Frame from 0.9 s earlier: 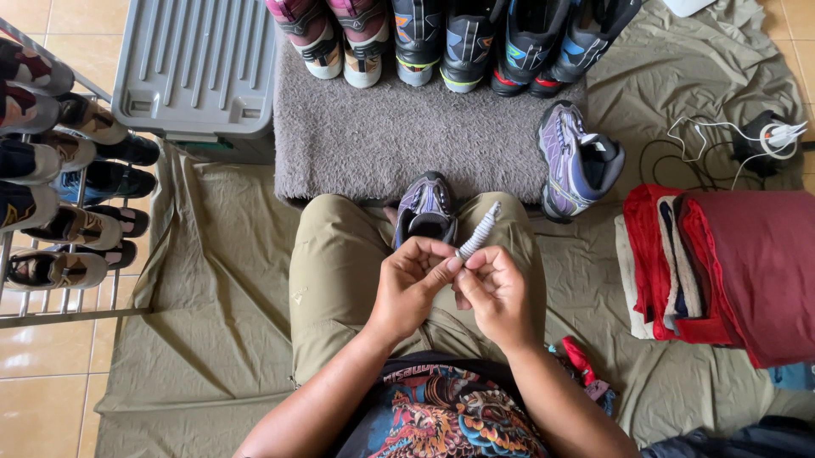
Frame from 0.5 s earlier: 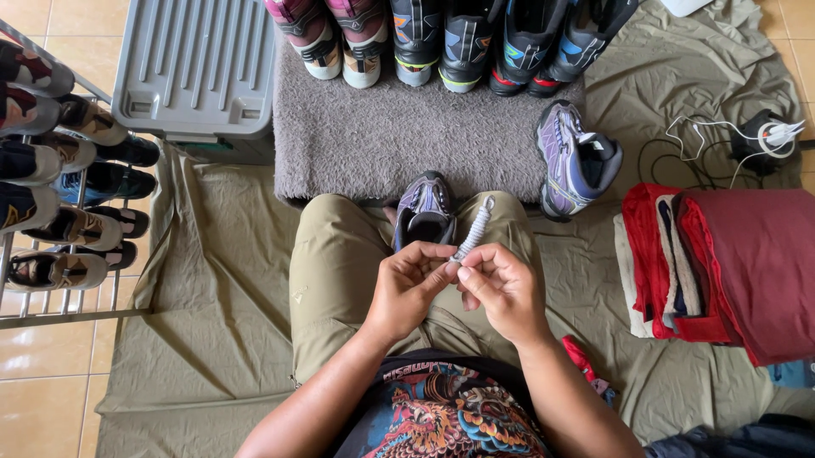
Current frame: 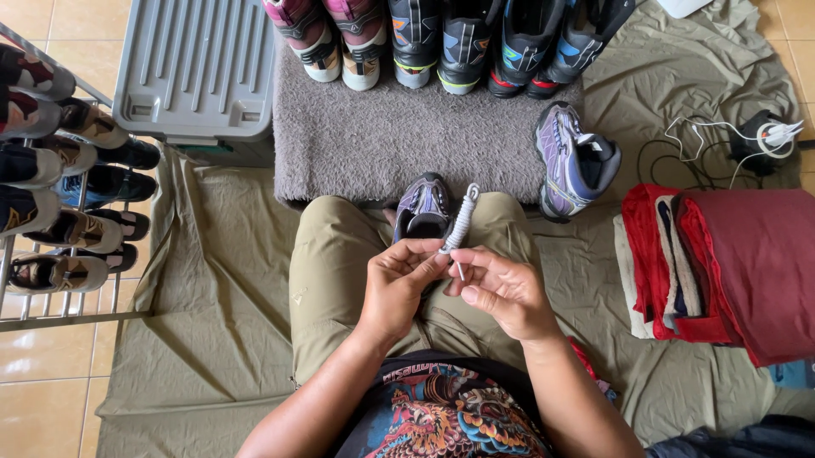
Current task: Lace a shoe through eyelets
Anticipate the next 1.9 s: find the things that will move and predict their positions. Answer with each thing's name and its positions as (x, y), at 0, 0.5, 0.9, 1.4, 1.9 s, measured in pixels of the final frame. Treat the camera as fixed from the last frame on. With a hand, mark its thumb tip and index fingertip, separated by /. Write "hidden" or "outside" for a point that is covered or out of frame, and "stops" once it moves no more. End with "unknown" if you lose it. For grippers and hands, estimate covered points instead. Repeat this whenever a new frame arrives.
coiled light grey shoelace: (460, 223) (462, 223) (464, 224) (459, 230) (439, 237)
left hand: (444, 258)/(441, 244) (446, 258)/(442, 245) (443, 257)/(441, 241) (441, 260)/(447, 243) (442, 274)/(443, 247)
right hand: (462, 292)/(456, 260) (469, 251)/(461, 247) (459, 251)/(451, 248) (461, 247)/(464, 243) (449, 262)/(441, 257)

